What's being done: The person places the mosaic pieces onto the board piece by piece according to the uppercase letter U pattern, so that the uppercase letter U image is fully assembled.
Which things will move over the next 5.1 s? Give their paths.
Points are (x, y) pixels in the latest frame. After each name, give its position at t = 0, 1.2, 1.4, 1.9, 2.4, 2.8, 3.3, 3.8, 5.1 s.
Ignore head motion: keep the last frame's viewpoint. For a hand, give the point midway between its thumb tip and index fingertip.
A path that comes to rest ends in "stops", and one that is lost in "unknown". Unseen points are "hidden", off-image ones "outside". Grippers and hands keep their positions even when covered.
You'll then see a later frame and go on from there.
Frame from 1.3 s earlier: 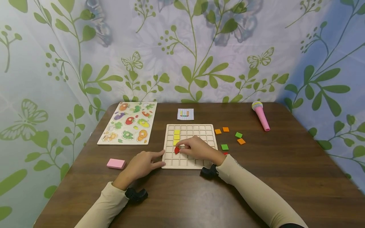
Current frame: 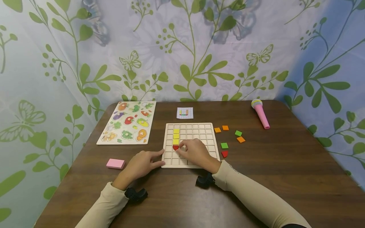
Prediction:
right hand: (180, 150) (200, 145) (205, 145) (215, 143) (227, 145) (230, 145) (230, 146) (230, 147) (226, 146)

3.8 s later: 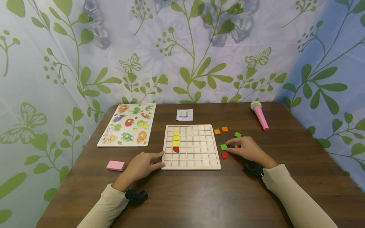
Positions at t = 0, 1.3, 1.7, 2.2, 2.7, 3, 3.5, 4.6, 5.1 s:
green square mosaic piece: (224, 147) (220, 146) (215, 147) (208, 149) (202, 148) (196, 150) (188, 150) (183, 150) (183, 150)
right hand: (230, 148) (225, 148) (220, 150) (213, 151) (206, 150) (200, 152) (192, 151) (187, 151) (188, 150)

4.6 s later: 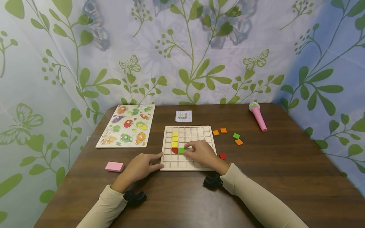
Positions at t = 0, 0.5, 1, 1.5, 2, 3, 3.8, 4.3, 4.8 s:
right hand: (186, 152) (187, 151) (190, 149) (207, 143) (224, 135) (240, 134) (239, 135) stops

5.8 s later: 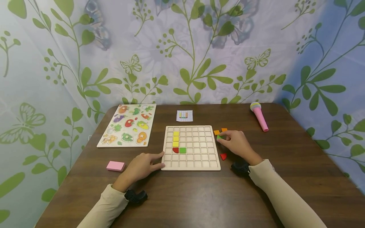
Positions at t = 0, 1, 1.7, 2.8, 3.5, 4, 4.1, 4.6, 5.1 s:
green square mosaic piece: (219, 137) (200, 145) (191, 149) stops
right hand: (221, 138) (200, 147) (191, 152) (192, 152) (205, 152) (223, 155) (225, 156) stops

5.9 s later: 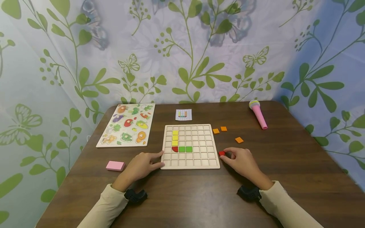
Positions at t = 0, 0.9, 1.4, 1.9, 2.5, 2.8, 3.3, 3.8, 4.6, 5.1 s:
red quarter-circle mosaic piece: (222, 153) (213, 152) (207, 151) (203, 151) (198, 148) stops
right hand: (225, 155) (216, 154) (210, 154) (205, 153) (201, 149) (199, 151) (198, 150) (199, 150) (202, 145) (219, 135)

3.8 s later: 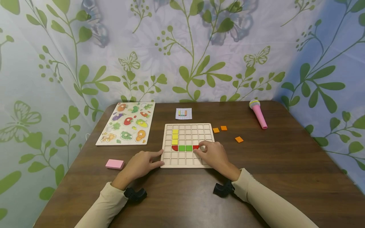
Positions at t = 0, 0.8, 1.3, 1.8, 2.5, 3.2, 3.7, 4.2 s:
right hand: (199, 149) (202, 145) (219, 134) (236, 134) (242, 140) (243, 140) (243, 140) (240, 140)

